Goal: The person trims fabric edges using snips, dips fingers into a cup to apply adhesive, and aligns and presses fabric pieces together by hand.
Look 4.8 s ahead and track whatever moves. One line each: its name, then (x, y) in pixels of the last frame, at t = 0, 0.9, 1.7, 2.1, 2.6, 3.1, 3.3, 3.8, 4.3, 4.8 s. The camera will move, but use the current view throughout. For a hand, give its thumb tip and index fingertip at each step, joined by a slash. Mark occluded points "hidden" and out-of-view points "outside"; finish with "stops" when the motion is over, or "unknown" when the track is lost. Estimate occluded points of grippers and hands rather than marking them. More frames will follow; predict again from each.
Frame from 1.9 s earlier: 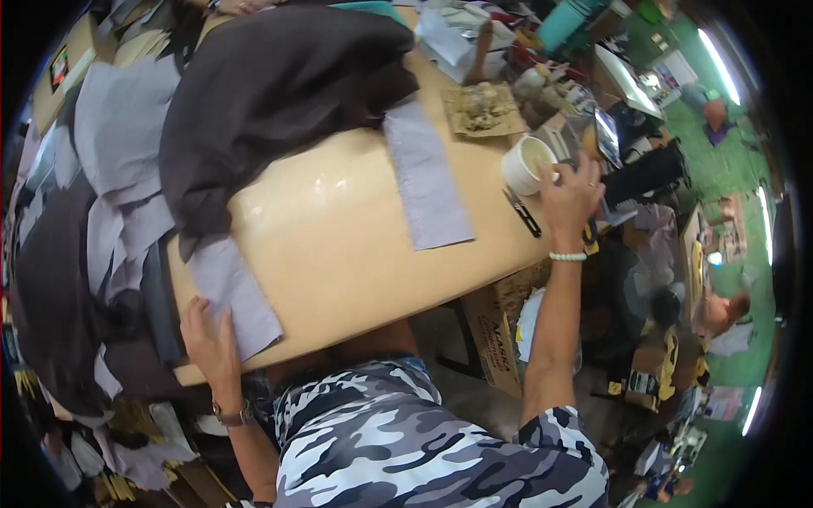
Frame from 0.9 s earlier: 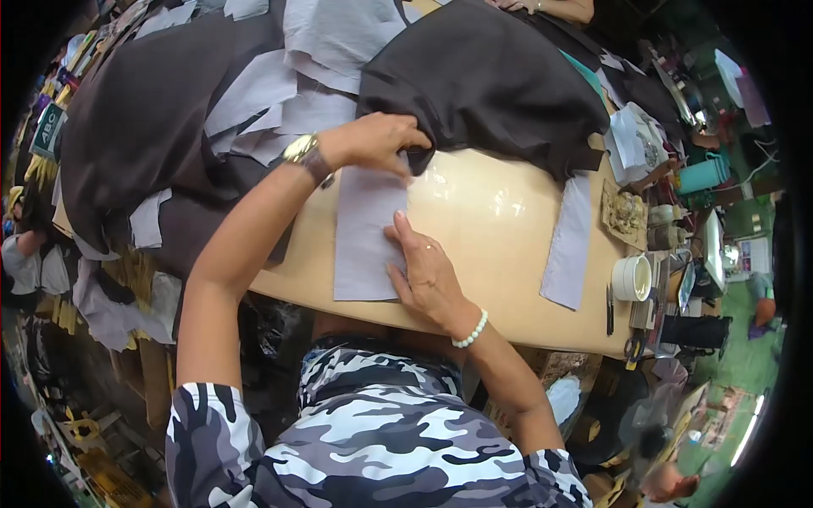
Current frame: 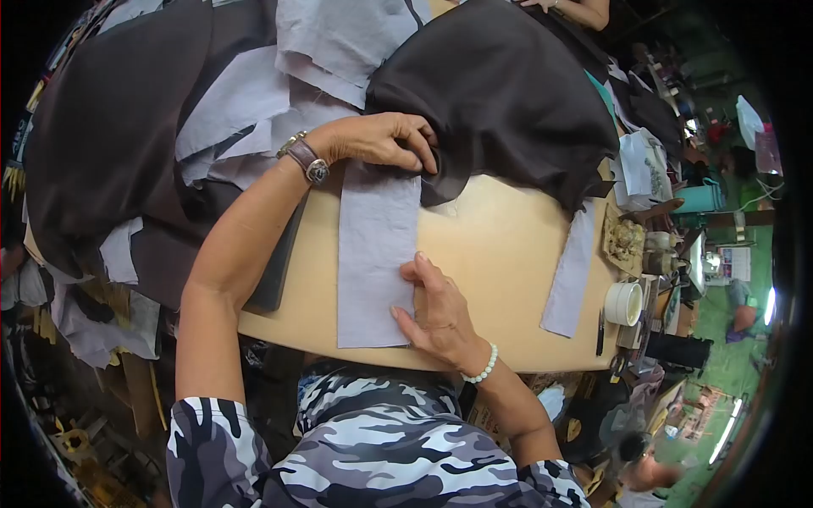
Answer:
left hand: (413, 172)/(426, 170) (423, 149)/(417, 141) (397, 171)/(428, 152) (401, 155)/(428, 149) (404, 154)/(428, 149) (402, 154)/(427, 148) (402, 155)/(428, 150) (391, 186)/(429, 151) stops
right hand: (399, 310)/(415, 254) (401, 311)/(413, 258) (447, 210)/(426, 175) (445, 202)/(416, 169) (435, 201)/(416, 174) (437, 200)/(418, 175) (436, 199)/(413, 176) (437, 200)/(409, 178) (435, 215)/(417, 202) (427, 209)/(413, 191)

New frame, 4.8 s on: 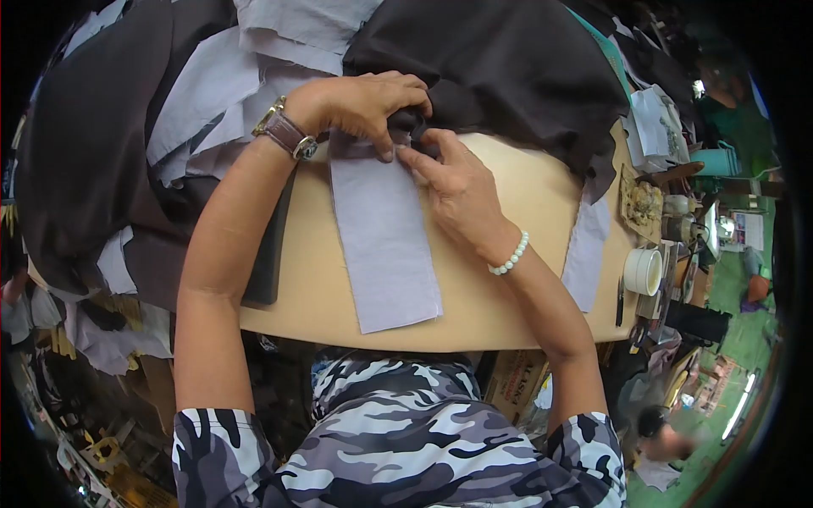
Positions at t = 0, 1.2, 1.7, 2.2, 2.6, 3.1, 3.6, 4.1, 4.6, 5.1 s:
dark brown fabric piece with lavender strips: (489, 70) (482, 55) (482, 55) (471, 52) (475, 54) (478, 54) (480, 54) (478, 53) (479, 58) (495, 60)
left hand: (381, 157)/(424, 114) (372, 238)/(365, 195) (385, 213)/(373, 164) (370, 203)/(380, 142) (360, 198)/(375, 145) stops
right hand: (426, 179)/(408, 161) (652, 283)/(662, 284) (631, 284)/(631, 263) (432, 175)/(399, 165) (423, 174)/(397, 163) (417, 205)/(394, 191) (407, 268)/(381, 253) (404, 304)/(385, 283) (395, 334)/(376, 316) (505, 299)/(504, 278)

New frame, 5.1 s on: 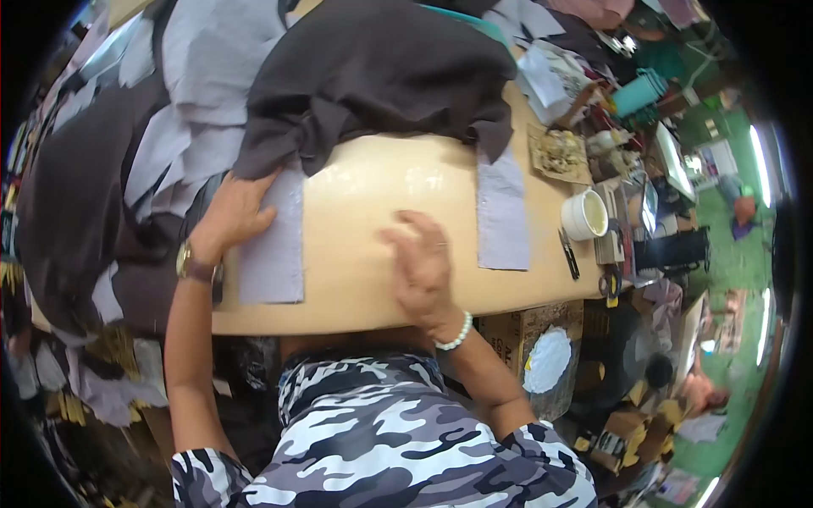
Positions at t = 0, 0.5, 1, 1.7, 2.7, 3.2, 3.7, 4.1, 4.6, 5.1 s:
left hand: (269, 207)/(275, 166) (414, 198)/(429, 173) (467, 151)/(479, 142) (596, 446)/(607, 444) (566, 145)/(564, 139) (554, 140)/(553, 135) (541, 136)/(542, 132) (549, 135)/(549, 131) (556, 140)/(553, 133) (560, 144)/(561, 130)
right hand: (397, 257)/(384, 236) (528, 256)/(553, 235) (524, 266)/(553, 246) (533, 258)/(570, 245) (553, 169)/(583, 161) (557, 169)/(567, 155) (568, 148)/(547, 141) (559, 161)/(585, 158) (537, 179)/(564, 162) (575, 259)/(597, 245)

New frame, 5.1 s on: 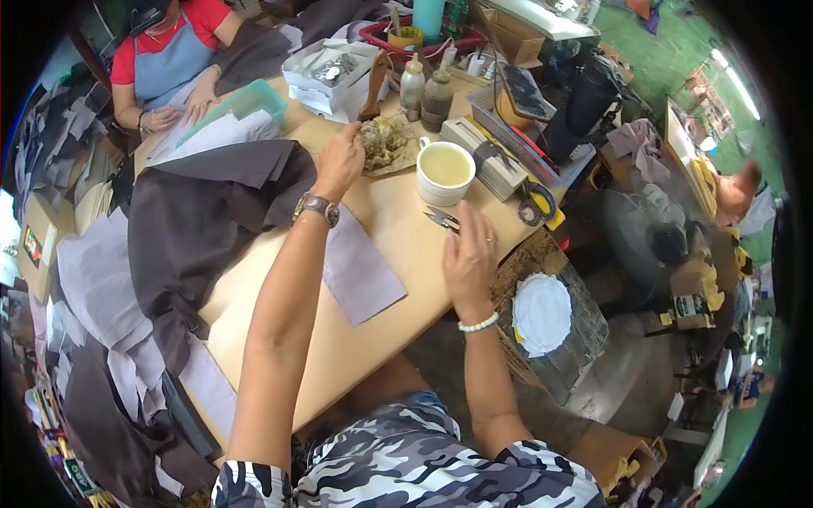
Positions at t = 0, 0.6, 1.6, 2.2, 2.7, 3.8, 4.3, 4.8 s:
black thread snips: (447, 222) (515, 211) (494, 150) stops
left hand: (360, 137)/(356, 120) (300, 358)/(258, 334) (288, 353)/(255, 332) (306, 354)/(268, 331) (307, 355)/(283, 335) stops
right hand: (453, 232)/(463, 200) (517, 216)/(538, 196) (516, 148)/(554, 132) (428, 252)/(439, 226) (412, 256)/(414, 235) stops

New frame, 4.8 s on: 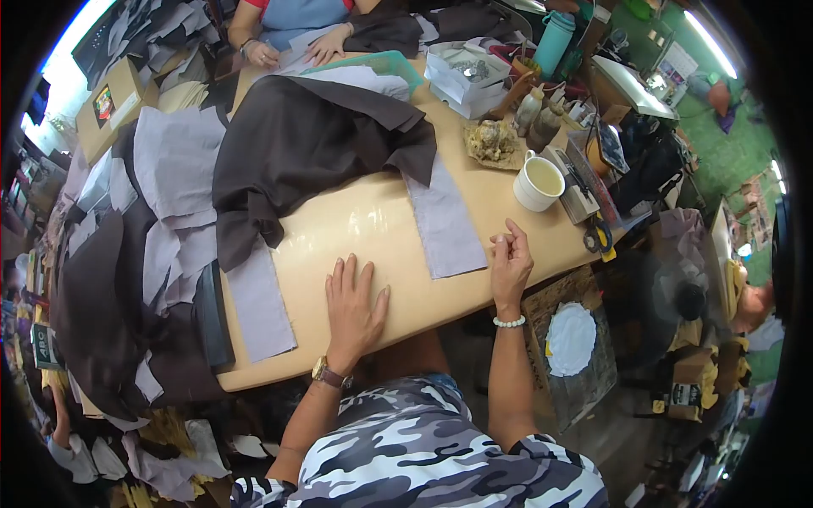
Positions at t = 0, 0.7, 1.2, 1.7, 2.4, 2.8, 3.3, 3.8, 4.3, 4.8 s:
right hand: (500, 237)/(506, 222) (495, 241)/(504, 224) (488, 246)/(500, 222) (489, 244)/(505, 220) (484, 244)/(505, 219) (480, 243)/(502, 218) (491, 237)/(507, 217) (493, 233)/(505, 215) stops

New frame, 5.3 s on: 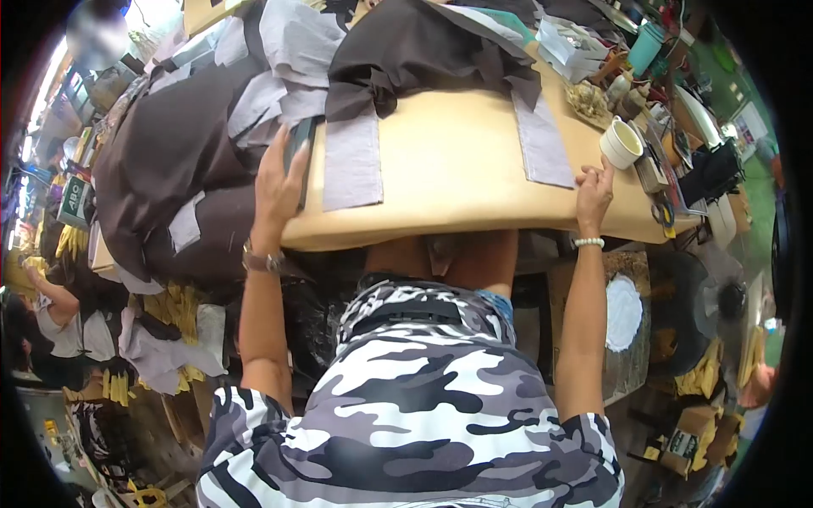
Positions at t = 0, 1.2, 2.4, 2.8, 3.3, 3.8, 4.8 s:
left hand: (304, 149)/(285, 128) (318, 181)/(296, 158) (319, 185)/(291, 160) (324, 192)/(297, 162) (308, 183)/(291, 157) stops

